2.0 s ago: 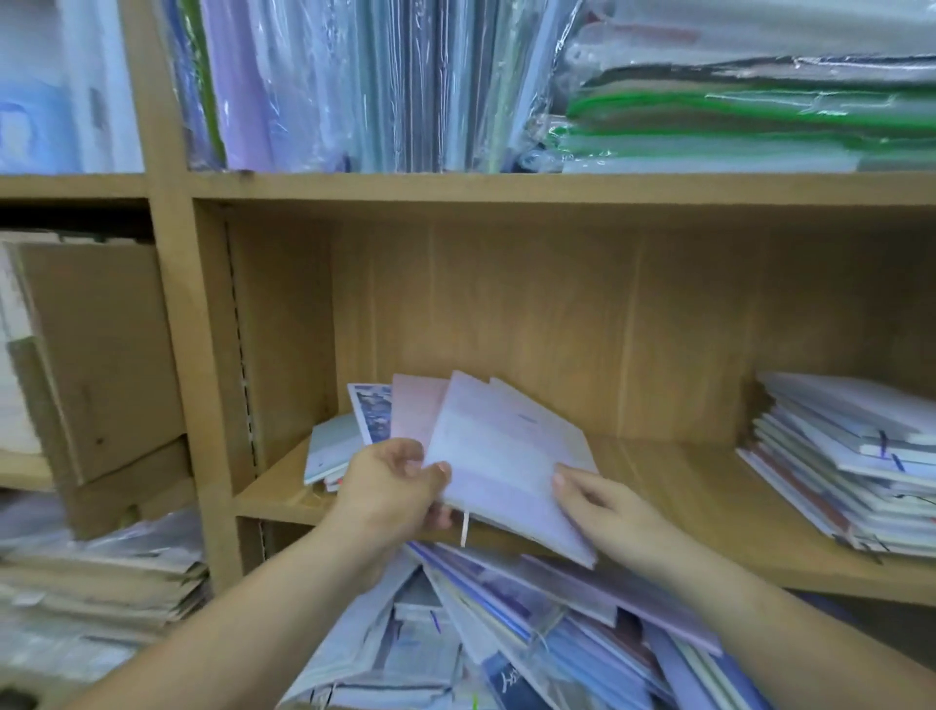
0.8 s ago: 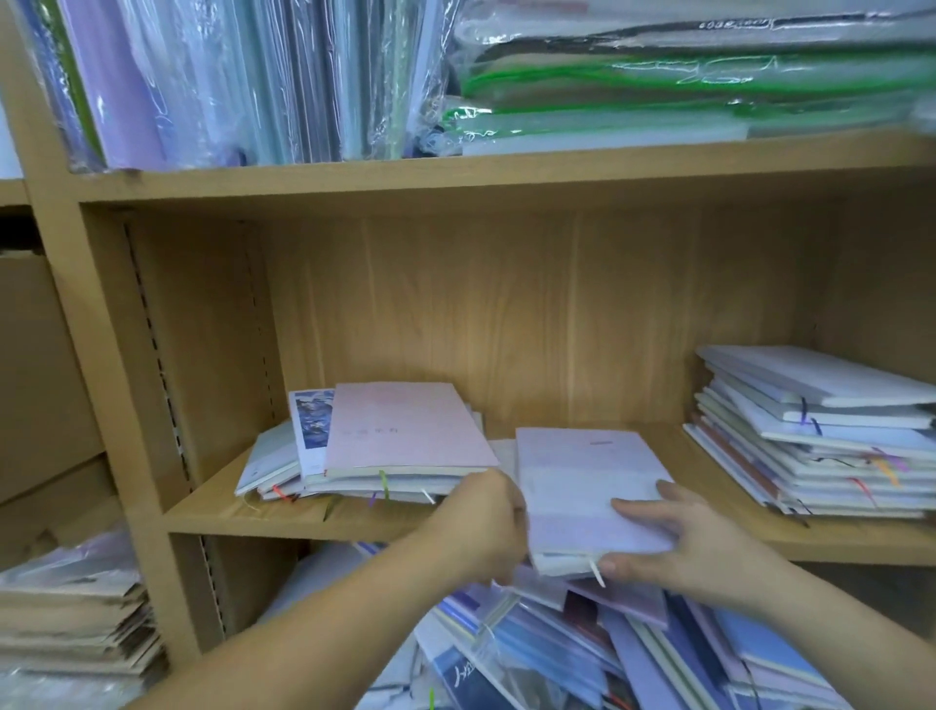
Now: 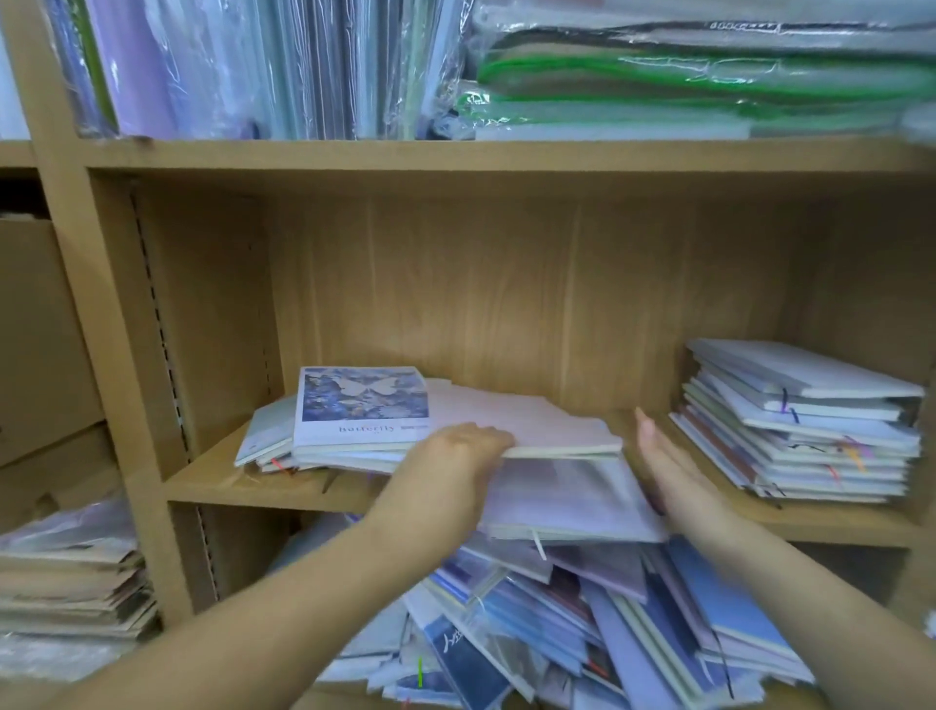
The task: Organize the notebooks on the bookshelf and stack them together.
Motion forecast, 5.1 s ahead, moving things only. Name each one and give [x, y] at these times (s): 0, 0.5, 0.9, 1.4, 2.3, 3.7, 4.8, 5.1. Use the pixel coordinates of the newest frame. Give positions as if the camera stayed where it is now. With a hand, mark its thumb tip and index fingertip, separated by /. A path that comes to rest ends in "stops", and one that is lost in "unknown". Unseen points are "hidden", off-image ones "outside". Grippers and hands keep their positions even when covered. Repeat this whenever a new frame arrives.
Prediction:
pale pink notebook: [519, 425] [541, 457] [537, 443] [537, 443] [537, 443] hidden hidden hidden
butterfly-cover notebook bunch: [363, 405] [373, 401] [361, 403] [363, 383] [547, 440] [553, 433] stops
small notebook bunch with teal cover: [268, 432] [268, 432] [268, 432] [268, 432] [268, 432] [320, 398] [412, 375] [651, 362]
left hand: [479, 464]/[511, 447] [402, 467]/[376, 420] [306, 410]/[291, 425] [304, 395]/[327, 394] [502, 467]/[490, 479] [295, 414]/[306, 420] [378, 378]/[396, 382] [577, 369]/[587, 392]
right hand: [644, 443]/[621, 420] [548, 487]/[574, 471] [402, 431]/[436, 403] [425, 404]/[433, 411] [588, 470]/[609, 455] [358, 416]/[369, 405] [469, 383]/[459, 379] [687, 378]/[674, 356]

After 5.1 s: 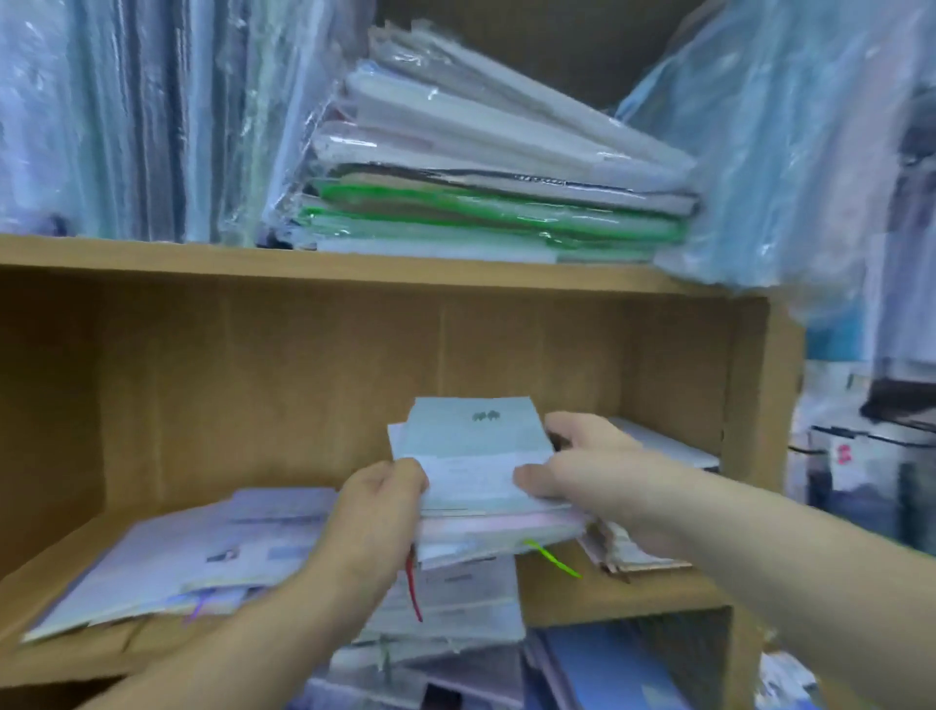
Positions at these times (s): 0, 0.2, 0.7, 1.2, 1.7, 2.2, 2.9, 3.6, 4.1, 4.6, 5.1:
small notebook bunch with teal cover: [480, 468] [592, 418] [594, 433] [618, 448] stops
small purple-spined notebook: [124, 571] [124, 571] [124, 571] [166, 558] [195, 523] [244, 508] [155, 459] [294, 519] [271, 504] [185, 572] [124, 591]
small blue and lilac notebook bunch: [263, 534] [263, 534] [263, 534] [241, 544] [246, 540] [257, 537] [250, 544] [248, 586] [233, 602] [154, 669] outside
left hand: [418, 475]/[424, 502] [545, 414]/[549, 442] [475, 466]/[477, 467] [49, 620]/[35, 635] [93, 569]/[110, 570] [162, 584]/[160, 585] [58, 520]/[65, 510] [222, 528]/[200, 559] [206, 546]/[195, 544] [101, 615]/[104, 585] [34, 691]/[36, 638]
right hand: [517, 479]/[509, 455] [618, 408]/[616, 392] [581, 459]/[591, 451] [241, 588]/[272, 548] [250, 553]/[278, 536] [230, 553]/[275, 515] [262, 537]/[272, 554] [273, 543]/[275, 549] [252, 543]/[263, 513] [152, 595]/[188, 554] [157, 616]/[178, 572]

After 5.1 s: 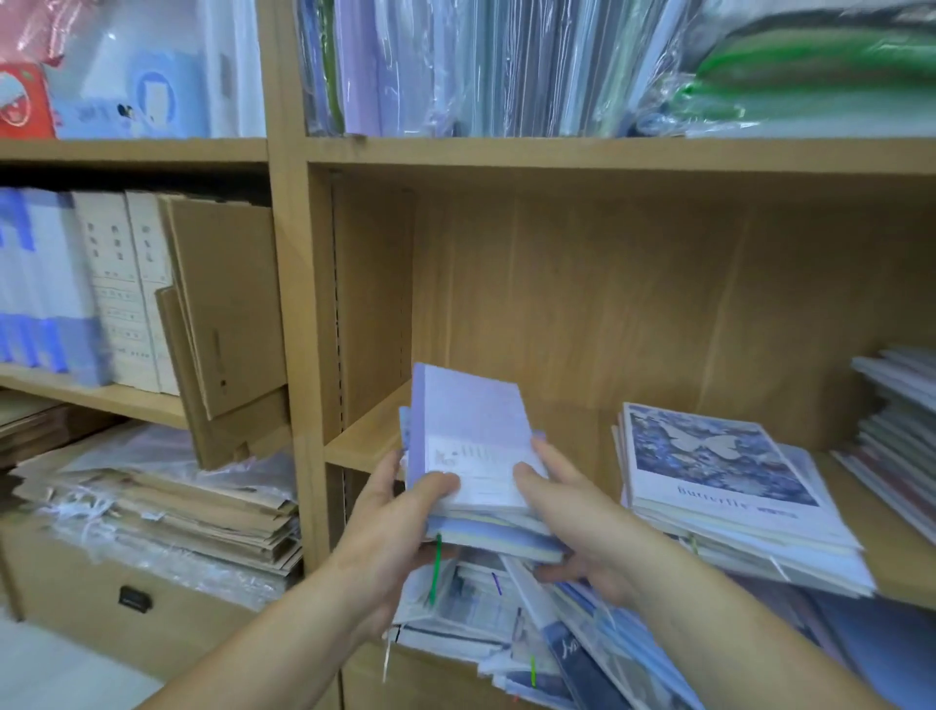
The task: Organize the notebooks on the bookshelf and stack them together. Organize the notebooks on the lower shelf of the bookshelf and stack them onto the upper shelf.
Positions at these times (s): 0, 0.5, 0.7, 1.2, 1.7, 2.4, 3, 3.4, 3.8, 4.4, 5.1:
butterfly-cover notebook bunch: [720, 468] [720, 468] [720, 468] [720, 468] [720, 468] [687, 469] [466, 424] [416, 413] [424, 439] stops
small purple-spined notebook: [471, 436] [523, 443] [626, 380] outside outside [919, 384] stops
small blue and lilac notebook bunch: [483, 530] [527, 552] [628, 492] outside outside [927, 384] stops
pink-spined Prose Poet notebooks: [716, 597] [716, 597] [716, 597] [716, 597] [716, 597] [716, 597] [716, 597] [716, 597] [716, 597] [686, 577] [676, 587]
left hand: [454, 484]/[445, 450] [502, 484]/[468, 440] [607, 431]/[602, 408] outside [896, 387]/[842, 361] [691, 561]/[638, 461] [449, 475]/[417, 435] [364, 459]/[362, 430] [466, 636]/[472, 630] [586, 612]/[576, 602] [617, 645]/[620, 651]
right hand: [518, 459]/[521, 432] [573, 484]/[583, 447] [721, 409]/[715, 367] outside outside [751, 494]/[768, 474] [492, 442]/[517, 428] [446, 433]/[465, 419] [500, 603]/[501, 623] [658, 612]/[646, 572] [663, 625]/[648, 605]

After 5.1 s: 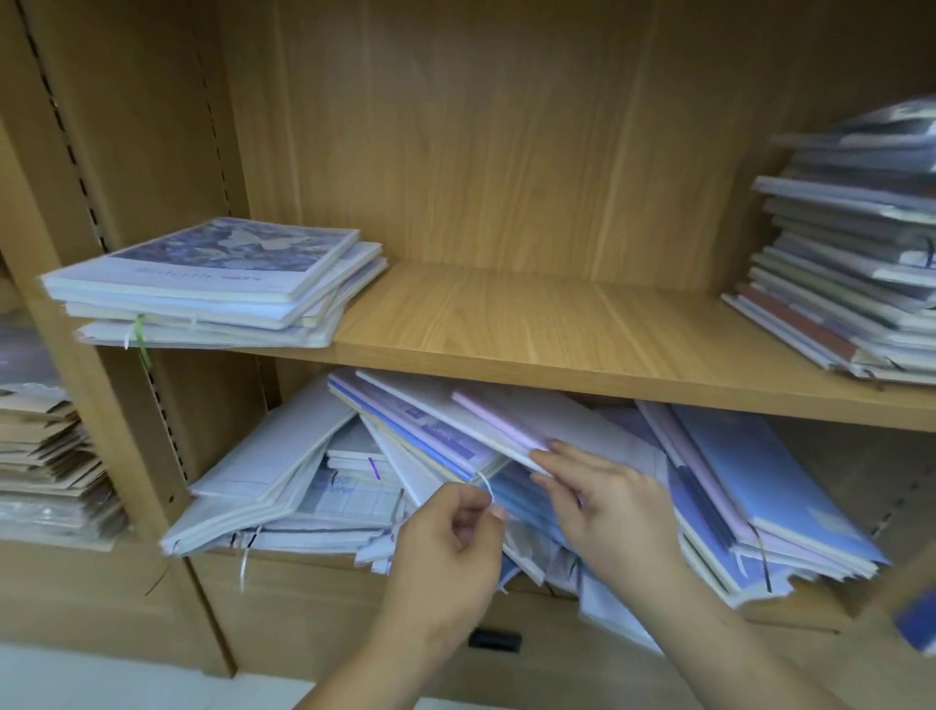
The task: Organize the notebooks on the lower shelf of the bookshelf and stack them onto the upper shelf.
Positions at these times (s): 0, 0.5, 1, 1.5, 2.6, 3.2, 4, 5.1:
pink-spined Prose Poet notebooks: [563, 432] [557, 447] [495, 476] [444, 505] [146, 205] [167, 235] [177, 259] [177, 259]
purple In the Wind notebook bunch: [424, 432] [424, 432] [424, 432] [424, 432] [424, 432] [424, 432] [441, 417] [385, 491]
left hand: [496, 504]/[499, 509] [527, 495]/[532, 484] [511, 518]/[505, 511] [378, 521]/[386, 500] [12, 224]/[34, 221] [70, 295]/[55, 247] [459, 437]/[443, 471] [318, 550]/[334, 527]
right hand: [548, 476]/[534, 458] [584, 528]/[583, 478] [545, 527]/[558, 464] [523, 499]/[513, 483] [175, 208]/[290, 180] [260, 282]/[291, 244] [505, 475]/[489, 452] [454, 506]/[467, 489]

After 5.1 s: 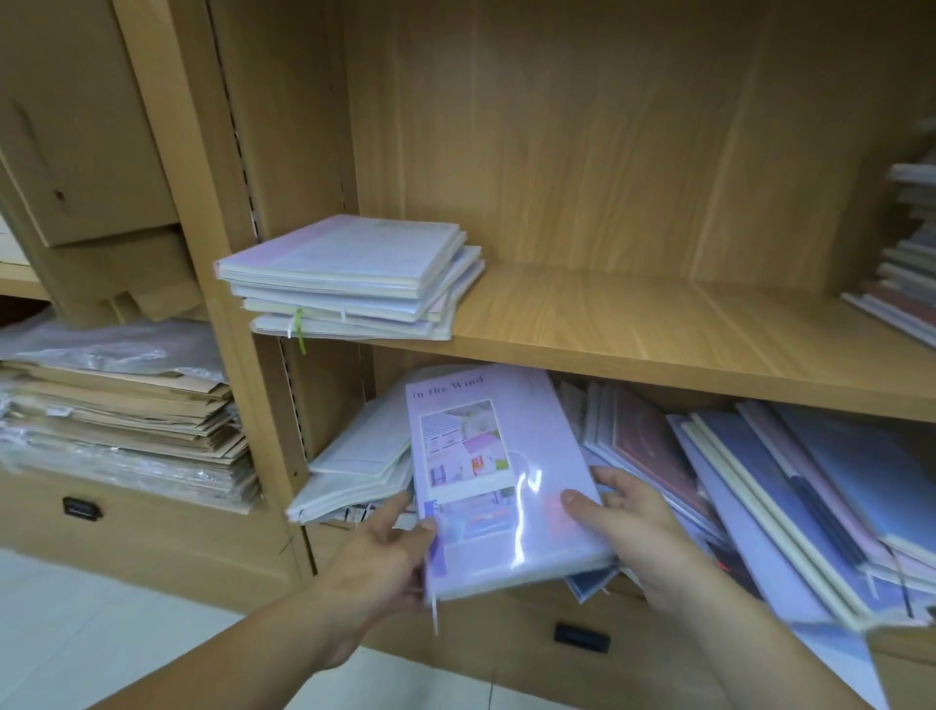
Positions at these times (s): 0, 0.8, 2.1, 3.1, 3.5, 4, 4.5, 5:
purple In the Wind notebook bunch: [500, 476] [526, 514] [496, 600] [343, 219] [320, 237] stops
blue-spined Prose Poet notebook bunch: [363, 451] [363, 451] [363, 451] [363, 451] [363, 451] [375, 431] [370, 440] [464, 474]
left hand: [438, 526]/[450, 506] [432, 538]/[442, 497] [331, 683]/[355, 547] [269, 252]/[271, 236] [361, 478]/[363, 485] [316, 472]/[305, 503] [345, 506]/[318, 511] [412, 523]/[403, 503]
right hand: [560, 497]/[570, 481] [576, 544]/[610, 548] [590, 637]/[601, 516] [354, 264]/[392, 253] [391, 459]/[414, 488] [378, 434]/[410, 430] [408, 431]/[431, 392] [529, 499]/[563, 444]

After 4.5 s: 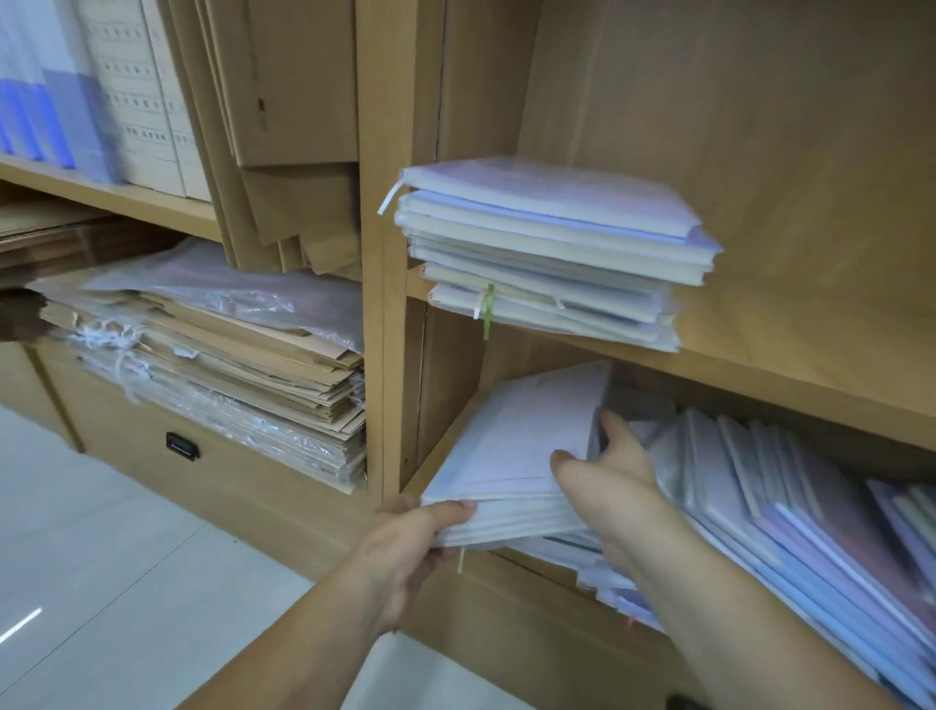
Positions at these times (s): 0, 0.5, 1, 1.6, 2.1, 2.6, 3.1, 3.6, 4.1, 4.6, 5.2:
blue-spined Prose Poet notebook bunch: [519, 451] [659, 526] [758, 523] [808, 543] [799, 581] [799, 602] outside hidden [594, 107] [572, 125] [559, 145]
left hand: [477, 520]/[443, 519] [580, 570]/[564, 541] [705, 582]/[669, 495] [671, 548]/[643, 491] [664, 592]/[668, 618] [718, 617]/[691, 573] outside unknown
right hand: [562, 447]/[587, 404] [740, 576]/[777, 508] [810, 570]/[827, 544] [875, 604]/[910, 586] [861, 652]/[871, 639] [864, 660]/[843, 598] outside unknown

